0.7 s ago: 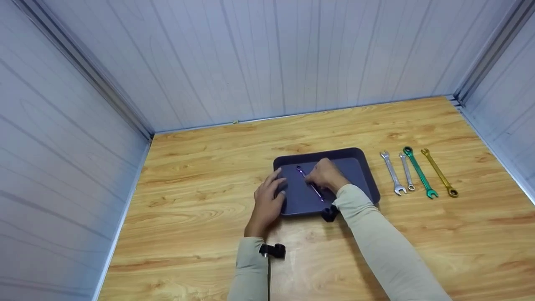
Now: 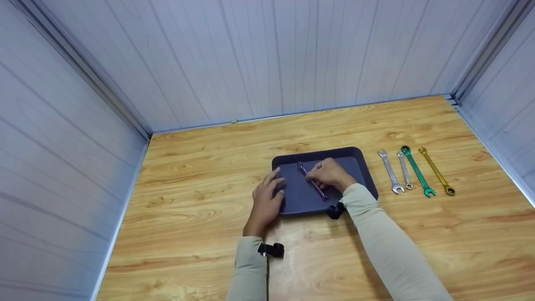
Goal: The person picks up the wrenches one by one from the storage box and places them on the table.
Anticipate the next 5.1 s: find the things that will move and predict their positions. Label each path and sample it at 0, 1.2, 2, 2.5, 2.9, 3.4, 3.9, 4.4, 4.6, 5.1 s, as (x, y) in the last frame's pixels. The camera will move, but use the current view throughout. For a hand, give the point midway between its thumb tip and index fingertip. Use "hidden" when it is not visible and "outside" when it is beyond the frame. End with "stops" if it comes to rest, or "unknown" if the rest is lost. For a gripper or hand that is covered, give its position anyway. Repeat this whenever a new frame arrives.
purple wrench: (313, 181) (315, 176) (317, 177) (316, 175) (317, 175) (318, 174) (319, 167) (327, 163) (332, 160) (349, 159)
right hand: (306, 178) (312, 170) (312, 168) (312, 166) (312, 165) (313, 164) (315, 158) (323, 154) (328, 152) (343, 150)

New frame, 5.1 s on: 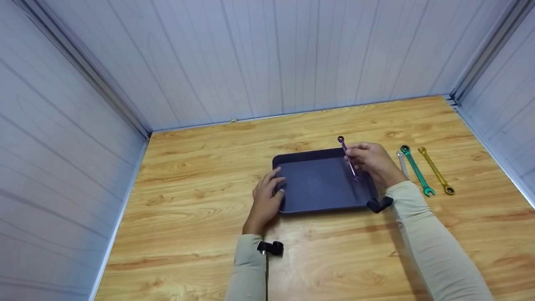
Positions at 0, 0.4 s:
purple wrench: (349, 158) (361, 155)
right hand: (343, 149) (356, 145)

